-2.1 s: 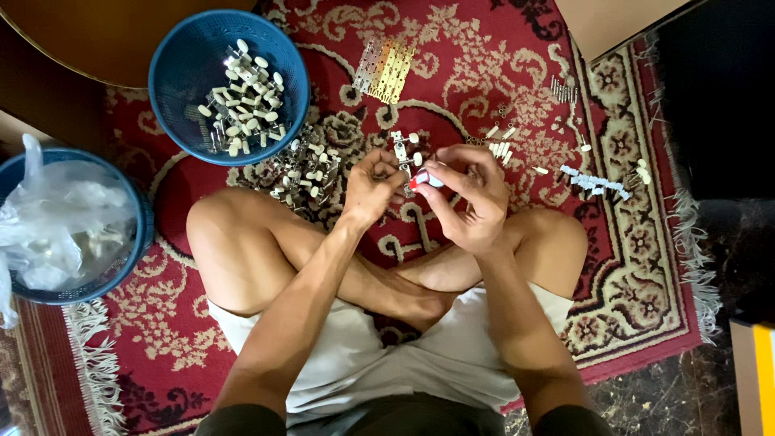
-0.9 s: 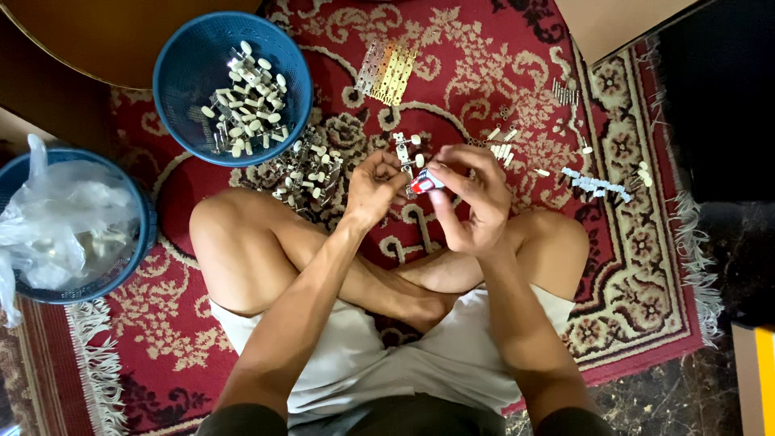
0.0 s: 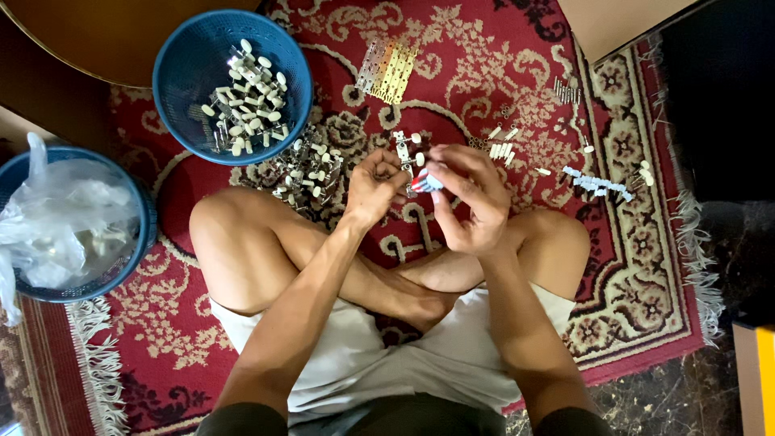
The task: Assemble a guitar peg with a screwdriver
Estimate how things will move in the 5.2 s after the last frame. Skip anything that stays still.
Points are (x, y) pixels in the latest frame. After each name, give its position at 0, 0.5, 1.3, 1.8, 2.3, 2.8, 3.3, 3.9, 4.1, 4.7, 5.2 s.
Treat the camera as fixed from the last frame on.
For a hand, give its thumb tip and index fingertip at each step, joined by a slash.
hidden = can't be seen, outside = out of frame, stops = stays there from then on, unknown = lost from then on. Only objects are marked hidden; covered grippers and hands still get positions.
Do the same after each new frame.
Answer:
stars-and-stripes screwdriver: (425, 182) (424, 183) (424, 183) (426, 181) (425, 179) (428, 179) (499, 174) (447, 208) (439, 211) (424, 207) (424, 206)
left hand: (408, 175)/(401, 169) (406, 176)/(401, 168) (405, 177)/(400, 168) (406, 177)/(402, 168) (405, 178)/(400, 170) (406, 177)/(401, 169) (396, 160)/(395, 154) (392, 142)/(414, 141) (384, 141)/(416, 149) stops
right hand: (435, 189)/(426, 168) (434, 191)/(426, 168) (431, 194)/(426, 172) (427, 189)/(432, 166) (428, 188)/(431, 167) (424, 186)/(433, 166) (516, 195)/(514, 164) (441, 219)/(444, 189) (430, 219)/(431, 192) (417, 212)/(413, 186) (418, 211)/(413, 186)

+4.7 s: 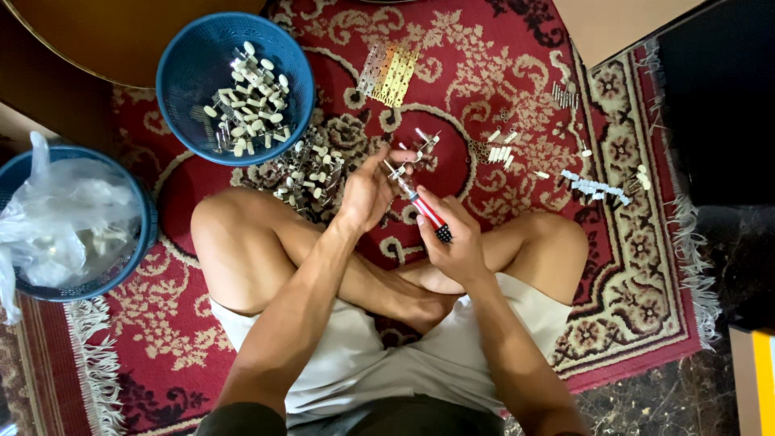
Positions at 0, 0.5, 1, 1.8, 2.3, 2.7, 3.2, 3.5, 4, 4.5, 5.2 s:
stars-and-stripes screwdriver: (425, 210) (424, 209) (425, 202) (433, 203) (432, 207) (436, 207) (427, 198) (420, 201) (424, 200) (437, 213) (446, 223)
three-knob guitar tuner assembly: (412, 159) (412, 158) (412, 158) (406, 172) (408, 171) (408, 172) (413, 173) (411, 175) (411, 173) (409, 161) (424, 185)
left hand: (381, 148)/(414, 155) (381, 146)/(413, 153) (382, 145)/(414, 151) (395, 153)/(411, 174) (395, 160)/(406, 175) (397, 161)/(407, 180) (405, 167)/(412, 184) (404, 166)/(412, 173) (404, 168)/(412, 169) (378, 150)/(396, 152) (399, 158)/(411, 180)
right hand: (418, 215)/(414, 189) (419, 214)/(414, 189) (429, 210)/(415, 191) (430, 209)/(424, 191) (427, 210)/(424, 192) (425, 212)/(425, 193) (432, 212)/(418, 191) (429, 216)/(413, 194) (427, 210)/(414, 191) (432, 219)/(433, 206) (457, 190)/(451, 182)

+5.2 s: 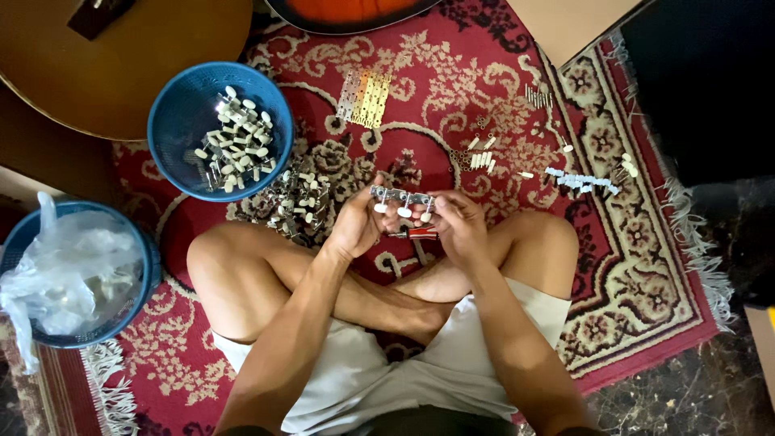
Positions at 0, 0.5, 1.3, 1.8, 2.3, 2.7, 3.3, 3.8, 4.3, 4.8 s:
three-knob guitar tuner assembly: (403, 200) (425, 192) (427, 191) (428, 191) (426, 191) (430, 199) (425, 207) (422, 211) stops
left hand: (375, 177)/(389, 197) (391, 185)/(398, 180) (404, 195)/(402, 185) (401, 192)/(400, 184) (402, 195)/(398, 185) (415, 207)/(412, 196) (415, 217)/(409, 220) (420, 223)/(419, 206) (418, 216)/(418, 206) (418, 216)/(421, 210)
right hand: (437, 200)/(430, 194) (454, 191)/(450, 187) (463, 194)/(453, 187) (462, 196)/(457, 181) (462, 196)/(457, 179) (457, 188)/(454, 189) (435, 207)/(446, 192) (430, 204)/(439, 191) (434, 200)/(434, 198) (432, 201)/(433, 199)

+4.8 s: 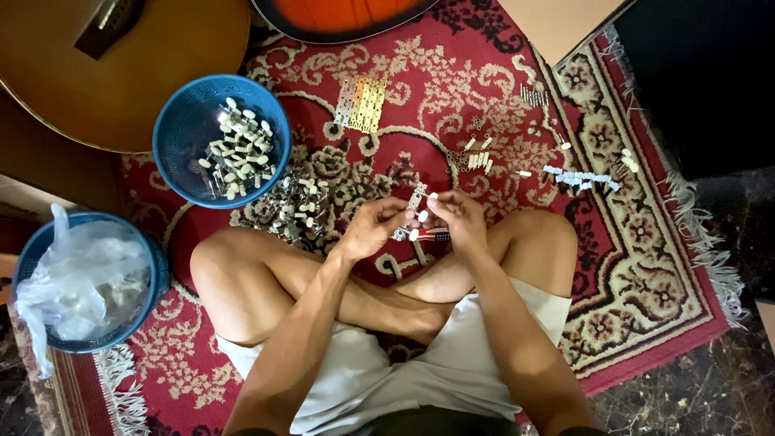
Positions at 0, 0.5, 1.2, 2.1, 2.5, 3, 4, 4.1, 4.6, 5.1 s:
three-knob guitar tuner assembly: (414, 208) (409, 203) (412, 204) (412, 201) (407, 203) (410, 202) (312, 199) (312, 199) hidden hidden
left hand: (413, 215)/(417, 209) (407, 211)/(410, 202) (405, 212)/(410, 197) (403, 214)/(409, 198) (399, 208)/(408, 196) (392, 198)/(396, 189) (374, 211)/(381, 202) (369, 212)/(378, 205) (361, 182)/(369, 185) (355, 176)/(357, 175)
right hand: (428, 200)/(430, 199) (419, 209)/(420, 206) (423, 206)/(422, 204) (415, 211)/(420, 193) (413, 213)/(413, 197) (415, 211)/(418, 200) (311, 219)/(313, 205) (316, 219)/(319, 206) (365, 192)/(365, 187) (337, 131)/(342, 127)

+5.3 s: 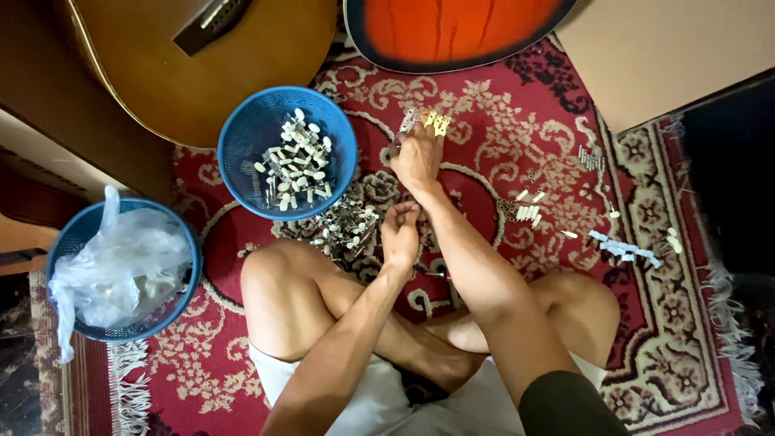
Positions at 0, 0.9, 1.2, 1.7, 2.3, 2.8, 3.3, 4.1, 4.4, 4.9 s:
silver tuner mounting plate: (406, 125) (401, 117) (421, 180) (436, 222) (441, 220) (445, 214) (461, 217) (441, 239) (451, 243) (468, 227)
tuning peg with white knob: hidden hidden hidden hidden (679, 241) (684, 216) (528, 222) (497, 238) (478, 242) (486, 231)
left hand: (414, 207)/(415, 205) (411, 201)/(415, 203) (410, 185)/(416, 190) (447, 228)/(451, 227) (453, 227)/(454, 235) (452, 220)/(458, 219) (469, 236)/(456, 218) (450, 228)/(452, 227) (461, 238)/(466, 233) (472, 236)/(481, 234)
right hand: (392, 150)/(400, 146) (390, 129)/(397, 115) (421, 205)/(427, 207) (556, 250)/(562, 254) (680, 247)/(690, 255) (678, 220)/(686, 216) (534, 225)/(541, 218) (500, 247)/(504, 234) (476, 248)/(483, 239) (484, 235)/(490, 230)

